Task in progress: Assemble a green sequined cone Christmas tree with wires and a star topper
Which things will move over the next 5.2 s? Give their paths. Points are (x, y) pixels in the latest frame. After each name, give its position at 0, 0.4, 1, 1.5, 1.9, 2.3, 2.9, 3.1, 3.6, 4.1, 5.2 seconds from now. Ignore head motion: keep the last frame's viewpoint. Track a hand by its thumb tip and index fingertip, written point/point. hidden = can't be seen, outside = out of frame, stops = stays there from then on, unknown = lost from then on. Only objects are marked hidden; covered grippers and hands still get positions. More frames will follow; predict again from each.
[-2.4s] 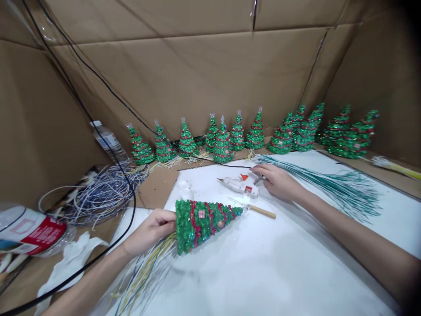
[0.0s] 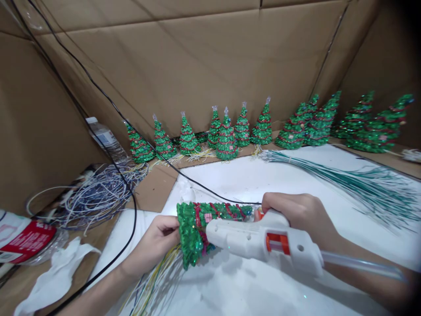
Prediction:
white hot glue gun: (266, 240) (267, 238) (267, 235) (263, 229) (263, 227) (264, 224) (265, 224) (265, 224) (262, 223) (256, 209) (262, 215)
left hand: (195, 231)/(196, 247) (194, 231)/(194, 242) (194, 234)/(186, 250) (191, 229)/(183, 249) (188, 227)/(197, 234) (194, 231)/(196, 237) (194, 234)/(193, 241) (194, 234)/(192, 242) (195, 232)/(198, 236) (196, 235)/(196, 246) (190, 237)/(189, 254)
right hand: (270, 215)/(271, 219) (267, 214)/(270, 219) (270, 217)/(269, 218) (270, 218)/(269, 218) (268, 219)/(268, 217) (267, 217)/(268, 216) (267, 216)/(269, 215) (267, 216)/(270, 214) (267, 220)/(270, 217) (260, 213)/(278, 215) (266, 214)/(281, 219)

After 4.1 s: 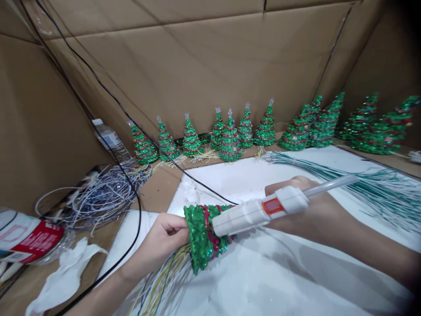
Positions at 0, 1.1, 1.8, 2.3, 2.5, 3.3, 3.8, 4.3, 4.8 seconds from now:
white hot glue gun: (263, 210) (269, 216) (272, 217) (272, 217) (272, 216) (289, 264) (284, 259) (293, 237) (275, 189)
left hand: (204, 236)/(204, 247) (197, 237)/(196, 255) (198, 239)/(193, 257) (196, 240)/(193, 257) (195, 239)/(191, 258) (200, 237)/(193, 255) (203, 236)/(197, 251) (203, 235)/(199, 252) (204, 240)/(195, 254)
right hand: (267, 214)/(286, 216) (273, 215)/(289, 220) (273, 217)/(288, 220) (275, 217)/(289, 221) (276, 219)/(290, 222) (287, 207)/(285, 215) (290, 206)/(283, 212) (298, 190)/(294, 196) (293, 170)/(286, 172)

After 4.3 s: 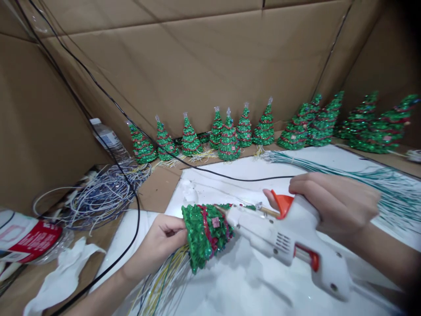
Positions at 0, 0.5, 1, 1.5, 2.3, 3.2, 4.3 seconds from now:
green sequined cone tree with trailing wires: (207, 230) (211, 229) (211, 231) (212, 232) (214, 242) (214, 242) (216, 238)
white hot glue gun: (289, 237) (273, 188) (259, 184) (257, 187) (257, 187) (257, 187) (254, 184)
left hand: (201, 235)/(197, 252) (202, 240)/(193, 253) (203, 241)/(197, 251) (203, 245)/(200, 250) (202, 253)/(206, 267) (206, 258)/(204, 269) (204, 253)/(202, 268)
right hand: (295, 191)/(291, 196) (291, 170)/(285, 172) (279, 178)/(269, 175) (260, 199)/(250, 183) (234, 254)/(223, 224) (234, 253)/(223, 224) (272, 179)/(258, 174)

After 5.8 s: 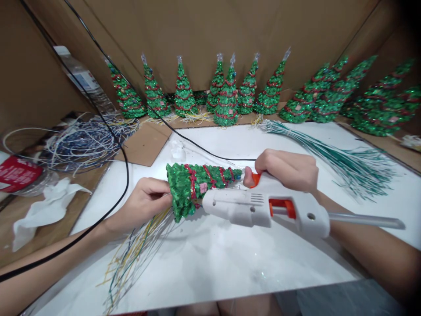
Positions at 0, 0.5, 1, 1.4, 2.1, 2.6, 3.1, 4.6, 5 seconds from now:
white hot glue gun: (266, 205) (267, 205) (267, 202) (257, 191) (259, 183) (254, 147) (247, 151) (248, 146) (248, 146)
right hand: (252, 169)/(263, 179) (254, 170)/(260, 179) (243, 172)/(261, 176) (245, 176)/(257, 180) (254, 174)/(261, 176) (263, 149)/(262, 141) (266, 151)/(256, 146) (221, 197)/(217, 174) (222, 195)/(217, 175)

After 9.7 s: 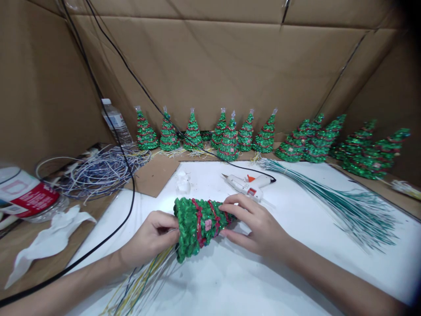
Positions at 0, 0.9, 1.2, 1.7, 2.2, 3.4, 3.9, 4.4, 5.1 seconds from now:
small flat brown cardboard piece: (155, 176) (155, 176) (155, 176) (155, 176) (155, 176) (155, 176) (154, 173) (155, 179) (147, 186)
left hand: (189, 234)/(182, 247) (186, 231)/(180, 247) (187, 233)/(180, 249) (186, 235)/(179, 249) (187, 234)/(179, 248) (166, 193)/(170, 196) (165, 191)/(162, 179) (164, 188)/(160, 184) (180, 228)/(188, 196)

